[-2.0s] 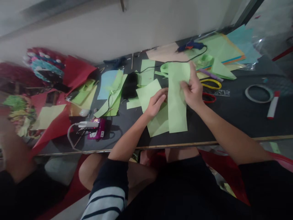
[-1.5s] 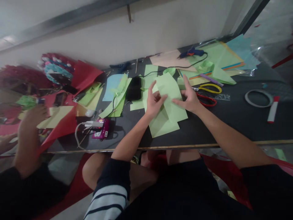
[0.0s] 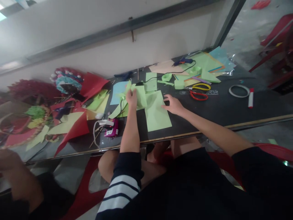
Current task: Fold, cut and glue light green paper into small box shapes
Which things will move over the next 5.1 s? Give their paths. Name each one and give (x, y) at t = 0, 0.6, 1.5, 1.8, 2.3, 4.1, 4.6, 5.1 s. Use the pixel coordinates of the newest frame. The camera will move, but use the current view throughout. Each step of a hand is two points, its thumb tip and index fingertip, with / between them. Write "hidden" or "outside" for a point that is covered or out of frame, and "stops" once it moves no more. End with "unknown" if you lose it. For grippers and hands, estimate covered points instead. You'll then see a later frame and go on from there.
wide light green paper strip: (140, 98) (129, 101) stops
light green paper sheet: (157, 111) (169, 104) (157, 106) (156, 106) (156, 106) (155, 106) (121, 82) (125, 91)
blue hot glue gun: (183, 61) (183, 61) (183, 61) (182, 59) (219, 19) (174, 71) stops
small light green paper box: (167, 78) (167, 78) (167, 78) (167, 78) (166, 75) (177, 97) stops
left hand: (136, 87)/(134, 88) (151, 91)/(150, 88) (161, 103)/(160, 100) (160, 92)/(161, 91) (165, 81)/(163, 83) (153, 106)/(153, 105) (114, 85)/(116, 87) (141, 109)/(136, 96)
right hand: (160, 106)/(161, 98) (173, 103)/(171, 95) (183, 65)/(190, 61) (184, 60)/(185, 62) (214, 24)/(213, 21) unknown

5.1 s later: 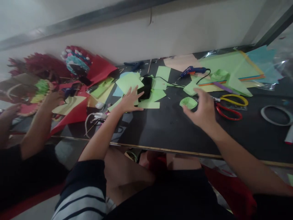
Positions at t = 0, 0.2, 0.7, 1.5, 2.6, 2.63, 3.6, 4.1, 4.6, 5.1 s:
light green paper sheet: (130, 83) (129, 81) (128, 84) (130, 84) (138, 61) (144, 65) (153, 85) stops
small light green paper box: (188, 103) (184, 104) (181, 102) stops
small light green paper box: (190, 89) (190, 89) (189, 88) (239, 76) (239, 76) (239, 76) (239, 79) (241, 83) stops
accordion-folded green paper strip: hidden hidden hidden hidden hidden hidden hidden (181, 97) (178, 98) (171, 93)
left hand: (144, 107)/(142, 91) (134, 100)/(135, 87) (173, 107)/(177, 99) (144, 93)/(132, 82) (129, 75)/(129, 72) (134, 78)/(135, 75) unknown

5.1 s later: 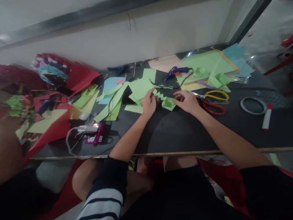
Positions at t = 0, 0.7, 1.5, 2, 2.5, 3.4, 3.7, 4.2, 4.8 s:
blue hot glue gun: (176, 71) (174, 71) (182, 83) (179, 89) (179, 89) (178, 90) (183, 84) (183, 80) (181, 84)
small light green paper box: (169, 105) (169, 105) (169, 105) (169, 105) (169, 105) (169, 105) (169, 100) (170, 95) (169, 102)
accordion-folded green paper strip: (159, 95) (151, 91) (149, 92) (151, 92) (151, 92) (156, 95) (157, 95) (155, 94) (163, 100)
left hand: (152, 92)/(155, 87) (151, 92)/(151, 83) (147, 91)/(147, 84) (148, 91)/(148, 85) (147, 89)/(148, 84) (163, 97)/(154, 84) (163, 98)/(156, 84) (160, 96)/(154, 83) (168, 103)/(168, 97)
right hand: (172, 100)/(171, 96) (171, 78)/(178, 71) (182, 90)/(181, 83) (182, 94)/(178, 88) (183, 93)/(177, 88) (182, 93)/(176, 89) (183, 90)/(183, 76) (184, 87)/(189, 66) (183, 89)/(183, 71)

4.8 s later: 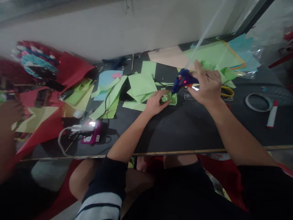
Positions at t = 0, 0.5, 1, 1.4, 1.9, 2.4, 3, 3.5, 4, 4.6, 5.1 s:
blue hot glue gun: (184, 79) (194, 70) (199, 28) (179, 67) (184, 68) stops
small light green paper box: (171, 98) (170, 99) (170, 99) (170, 99) (170, 99) (170, 99) (170, 99) (170, 99) (161, 97) (167, 103) (167, 103)
accordion-folded green paper strip: (164, 97) (153, 92) (151, 91) (154, 90) (168, 93) (167, 94) (167, 94) (167, 94) (149, 100) (151, 100) (147, 90)
left hand: (170, 100)/(169, 93) (158, 90)/(157, 87) (144, 87)/(152, 84) (149, 86)/(155, 88) (166, 92)/(161, 95) (162, 93)/(160, 92) (160, 95)/(162, 94) (162, 94)/(162, 95) (146, 88)/(150, 89) (152, 105)/(151, 100) (149, 93)/(151, 95)
right hand: (186, 85)/(187, 65) (191, 80)/(206, 49) (196, 41)/(205, 30) (178, 69)/(180, 58) (174, 93)/(171, 93) (172, 95)/(169, 96) (172, 95)/(169, 95) (172, 95)/(169, 95) (168, 95)/(164, 92) (172, 99)/(169, 101) (172, 93)/(169, 95)

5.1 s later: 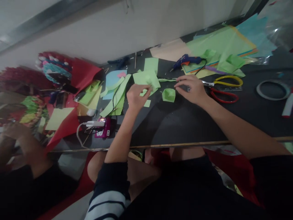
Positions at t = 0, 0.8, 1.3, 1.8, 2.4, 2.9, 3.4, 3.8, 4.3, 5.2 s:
accordion-folded green paper strip: (150, 86) (169, 82) (169, 84) (169, 87) (170, 89) (170, 89) (169, 91) (170, 93) (171, 93) hidden
left hand: (152, 88)/(154, 91) (168, 86)/(167, 81) (166, 87)/(166, 80) (166, 89)/(167, 85) (164, 92)/(168, 88) (164, 91)/(167, 88) (165, 94)/(168, 90) (167, 94)/(169, 92) (167, 96)/(170, 98) (171, 101)/(169, 101)
right hand: (175, 87)/(172, 90) (169, 90)/(169, 91) (169, 92)/(170, 93) (169, 93)/(169, 92) (168, 91)/(171, 91) (176, 90)/(173, 92) (177, 92)/(171, 89) (172, 91)/(167, 91) (170, 98)/(163, 95) (170, 99)/(165, 99)

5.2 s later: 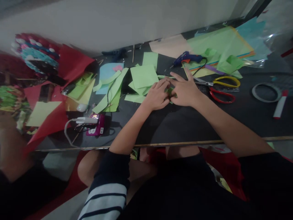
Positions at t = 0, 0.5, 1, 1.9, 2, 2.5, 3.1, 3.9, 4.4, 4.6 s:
small light green paper box: (211, 55) (211, 55) (211, 55) (211, 55) (211, 55) (211, 55) (211, 55) (212, 51) (173, 93) (174, 90)
left hand: (169, 99)/(167, 99) (171, 98)/(170, 97) (169, 98)/(166, 99) (168, 92)/(168, 80) (170, 93)/(169, 81) (172, 97)/(172, 88) (172, 101)/(171, 85) (166, 90)/(172, 86) (166, 92)/(170, 90) (168, 91)/(169, 92)
right hand: (168, 97)/(164, 96) (169, 97)/(166, 97) (171, 97)/(170, 98) (171, 90)/(170, 82) (171, 91)/(169, 83) (174, 92)/(166, 81) (173, 101)/(167, 82) (201, 56)/(216, 54) (176, 89)/(174, 87) (174, 86)/(173, 85)

